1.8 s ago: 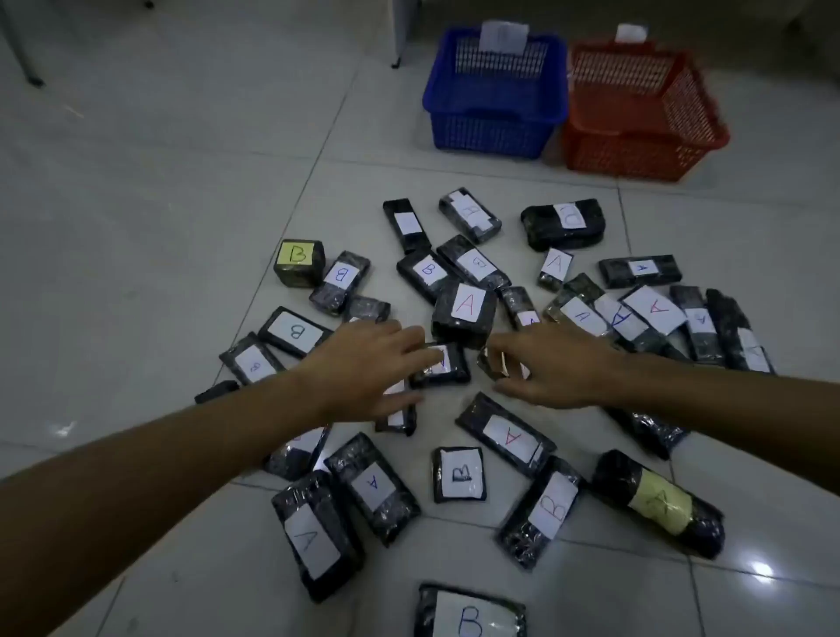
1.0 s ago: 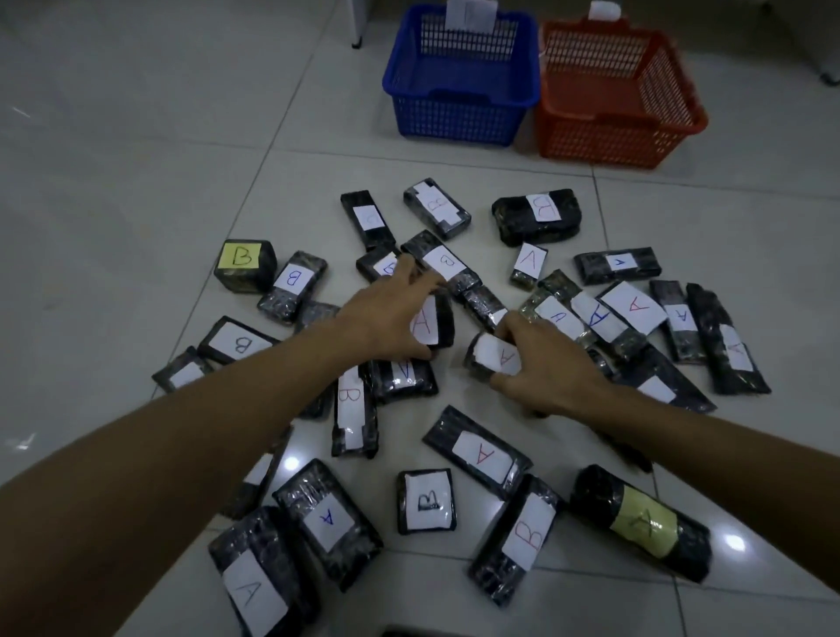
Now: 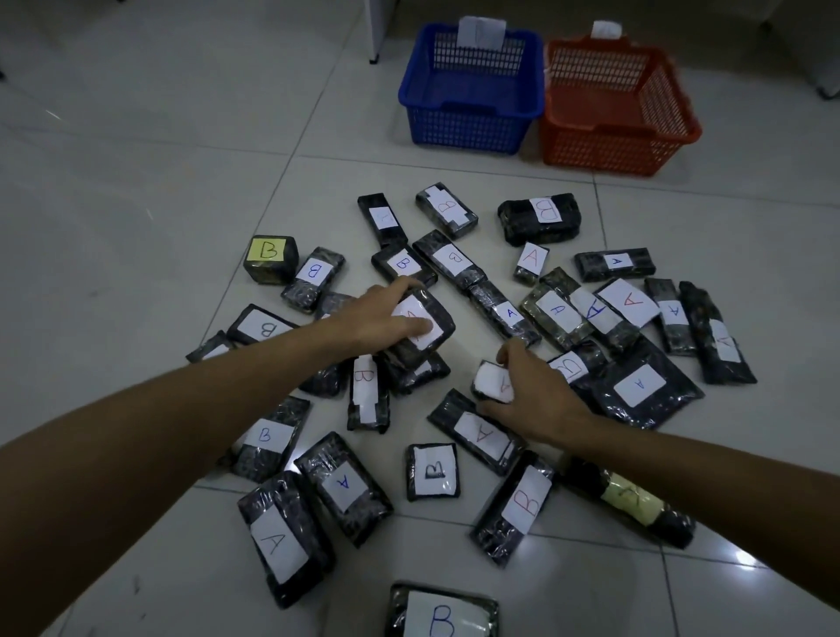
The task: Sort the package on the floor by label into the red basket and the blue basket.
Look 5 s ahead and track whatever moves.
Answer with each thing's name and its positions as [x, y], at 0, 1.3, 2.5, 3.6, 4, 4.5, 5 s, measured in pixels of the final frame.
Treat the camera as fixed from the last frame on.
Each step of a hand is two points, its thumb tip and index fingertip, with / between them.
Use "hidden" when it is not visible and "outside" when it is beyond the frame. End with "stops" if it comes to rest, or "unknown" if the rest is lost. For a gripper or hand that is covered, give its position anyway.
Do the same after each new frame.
square black box with red A label: [423, 319] outside [623, 93] [610, 118] stops
small dark package with faint A label: [495, 382] hidden [632, 74] [602, 106] stops
long olive-black package with large blue A: [597, 313] [597, 313] [597, 313] [597, 313] [596, 309] [583, 307] [603, 182]
flat black package with small blue A label: [614, 263] [614, 263] [614, 263] [614, 263] [618, 252] [625, 238] [621, 128]

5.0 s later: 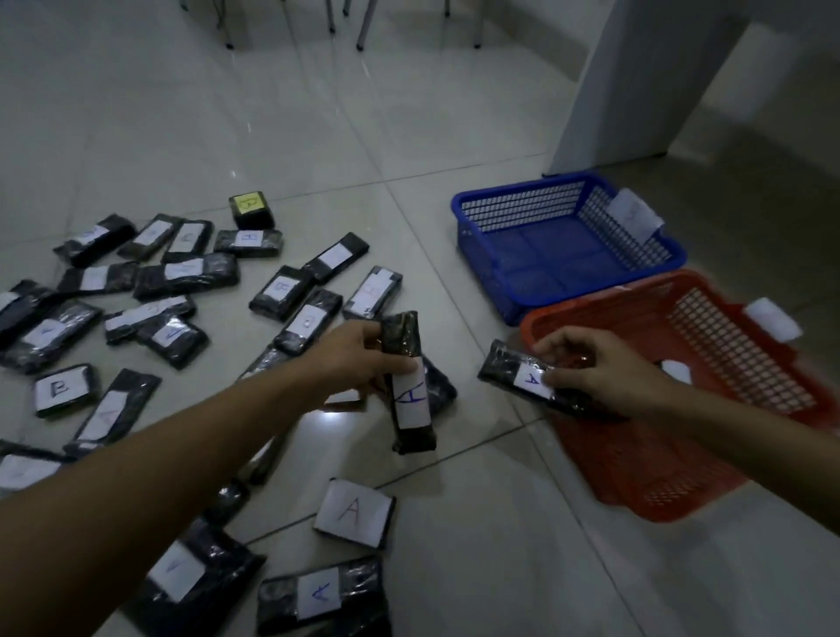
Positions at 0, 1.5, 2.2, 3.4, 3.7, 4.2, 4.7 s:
long olive-black package with large blue A: [408, 384] [654, 383] stops
flat black package with small blue A label: [535, 380] [618, 452] stops
olive package with blue A label: [266, 457] [266, 457] [266, 457] [432, 314] [589, 314] [643, 345] [620, 340]
white-faced square package with red A: [354, 512] [354, 512] [366, 496] [550, 288] [667, 326] [662, 345] [672, 341]
left hand: [412, 365]/[408, 356] [466, 354]/[465, 342] [234, 447]/[237, 417] [425, 307]/[426, 299] [596, 291]/[591, 285] [654, 328]/[645, 308] [611, 317]/[617, 307]
right hand: [540, 379]/[534, 357] [535, 332]/[541, 329] [353, 529]/[343, 465] [557, 306]/[562, 262] [676, 333]/[683, 301] [695, 356]/[708, 340] [675, 320]/[679, 308]

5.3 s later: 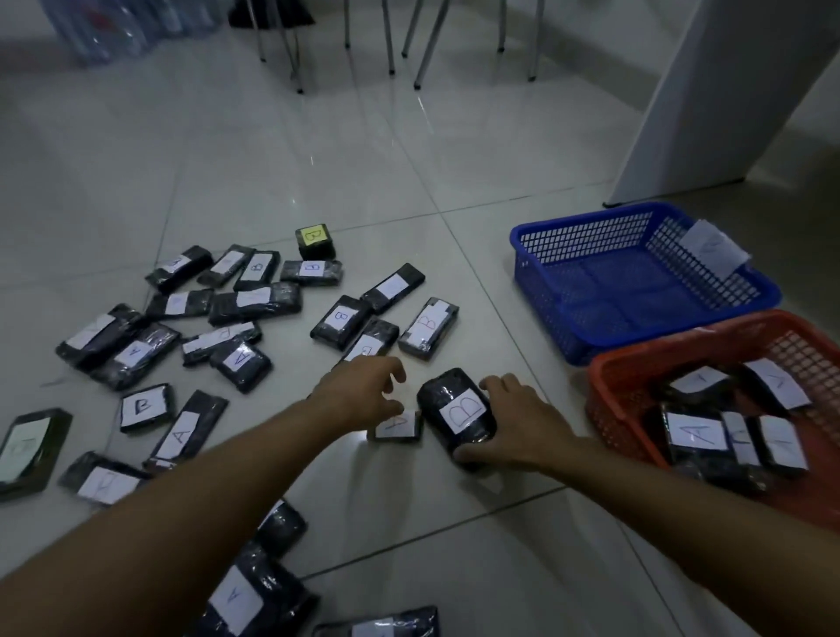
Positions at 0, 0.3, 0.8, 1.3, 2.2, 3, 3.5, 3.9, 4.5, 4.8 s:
bulky black package with red B label: [459, 414] [456, 417] [400, 325] [299, 326] [379, 287] [582, 281] [573, 280] stops
small black package with blue B label: [341, 320] [341, 320] [341, 320] [339, 317] [336, 309] [534, 245] [639, 250] [638, 264] [637, 286] [637, 286]
grey package with white strip and red B: [429, 327] [429, 327] [429, 327] [429, 327] [429, 327] [429, 327] [429, 327] [426, 329] [421, 333] [418, 341]
left hand: [406, 407]/[406, 378] [394, 428]/[399, 388] [310, 347]/[301, 326] [224, 389]/[226, 331] [338, 324]/[324, 302] [535, 252]/[522, 230] [570, 252]/[560, 233] [515, 272]/[512, 257] [381, 337]/[374, 317] [382, 347]/[371, 318]
right hand: [454, 458]/[478, 387] [456, 454]/[474, 394] [413, 356]/[402, 294] [311, 355]/[303, 297] [381, 316]/[394, 267] [568, 294]/[599, 279] [651, 247]/[652, 239] [597, 246]/[601, 232] [429, 349]/[411, 306] [434, 347]/[414, 310]

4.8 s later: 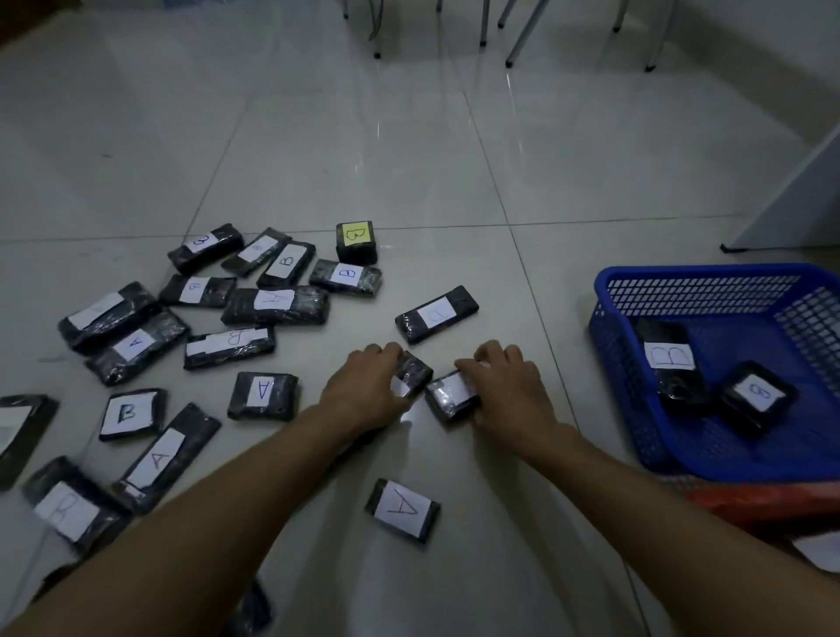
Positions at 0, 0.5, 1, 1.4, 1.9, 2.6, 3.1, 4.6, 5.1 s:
grey package with white strip and red B: [454, 394] [458, 385] [741, 426] [828, 426] [752, 407] [787, 418] stops
long glossy black package with thin B label: [403, 381] [390, 378] [591, 428] [660, 430] [716, 378] [705, 396] stops
small flat package with red A label: [403, 510] [403, 510] [403, 510] [403, 510] [403, 510] [403, 510] [403, 510] [347, 476] [613, 455]
long narrow glossy package with blue A label: [303, 470] [303, 470] [303, 470] [303, 470] [303, 470] [303, 470] [303, 470] [293, 476] [467, 436]
left hand: [409, 398]/[402, 355] [399, 388]/[388, 359] [613, 448]/[598, 404] [687, 436]/[657, 384] [744, 381]/[718, 340] [698, 346]/[696, 333] [469, 415]/[463, 391] [297, 495]/[285, 446] [470, 457]/[456, 423]
right hand: [472, 406]/[456, 353] [449, 413]/[466, 363] [711, 450]/[766, 406] [823, 460]/outside [761, 415]/[748, 388] [762, 356]/[759, 348] [525, 407]/[524, 383] [370, 486]/[345, 456] [605, 473]/[601, 435]

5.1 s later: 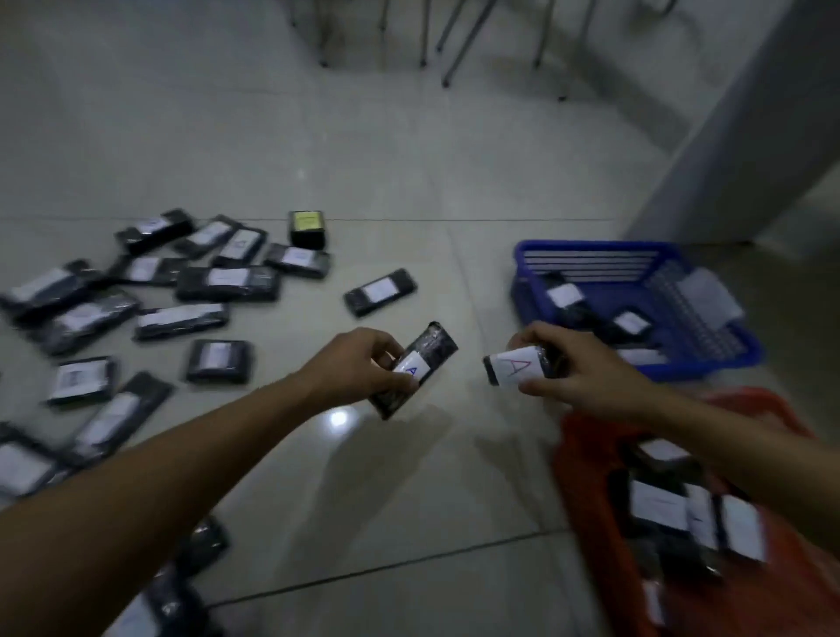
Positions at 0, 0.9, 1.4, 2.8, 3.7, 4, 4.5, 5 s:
small flat package with red A label: [518, 366] [812, 489] hidden hidden hidden hidden hidden hidden
long narrow glossy package with blue A label: [413, 369] [631, 455] stops
short black package with blue A label: [219, 361] [219, 361] [219, 361] [169, 326] [37, 415] [141, 377] [424, 313] [720, 452]
long flat black package with red A label: [118, 418] [118, 418] [118, 418] [118, 418] [142, 423] [222, 386] [509, 322] [767, 469]
left hand: [416, 384]/[405, 363] [644, 412]/[633, 390] [418, 343]/[402, 320] [177, 351]/[166, 306] [40, 413]/[46, 390] [128, 381]/[147, 353] [420, 305]/[424, 285] [726, 426]/[719, 421]
right hand: [516, 389]/[513, 360] [721, 386]/[721, 381] [450, 334]/[450, 329] [236, 333]/[236, 299] [166, 426]/[150, 389] [241, 402]/[248, 367] [526, 347]/[518, 300] [756, 500]/[758, 458]

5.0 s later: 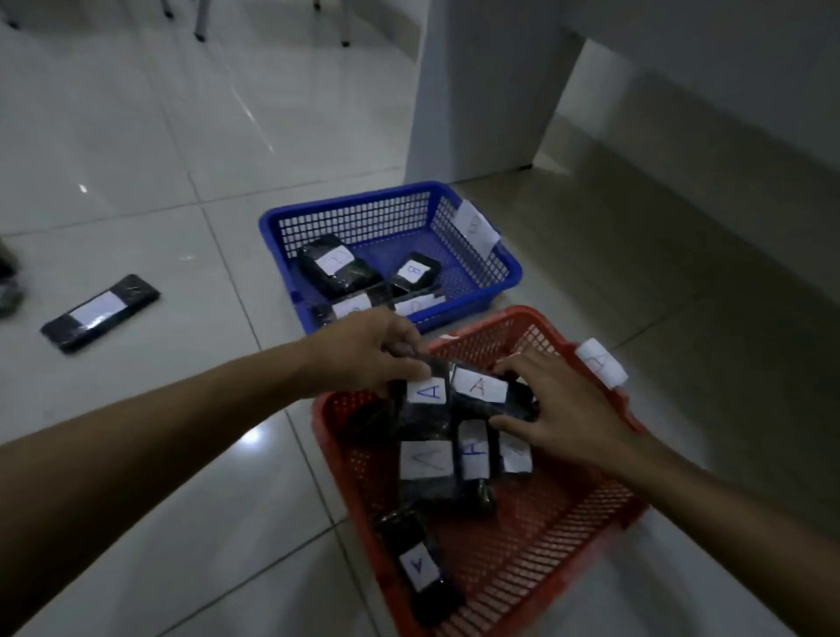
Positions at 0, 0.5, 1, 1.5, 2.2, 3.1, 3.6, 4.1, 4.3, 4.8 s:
short black package with blue A label: [425, 395] [432, 434] hidden hidden hidden hidden hidden hidden hidden hidden
long flat black package with red A label: [488, 390] [483, 419] hidden hidden hidden hidden hidden hidden hidden hidden
long black package with black B label: outside outside outside outside outside outside outside outside outside [55, 252]
long glossy black package with red B label: outside outside outside outside outside outside outside outside outside [206, 197]
left hand: [431, 366]/[430, 361] [426, 391]/[423, 371] [71, 401]/[68, 380] outside outside outside outside outside outside [38, 253]/[32, 228]
right hand: [488, 422]/[493, 378] [455, 377]/[460, 362] [122, 363]/[131, 331] outside outside outside outside outside outside [213, 221]/[236, 192]

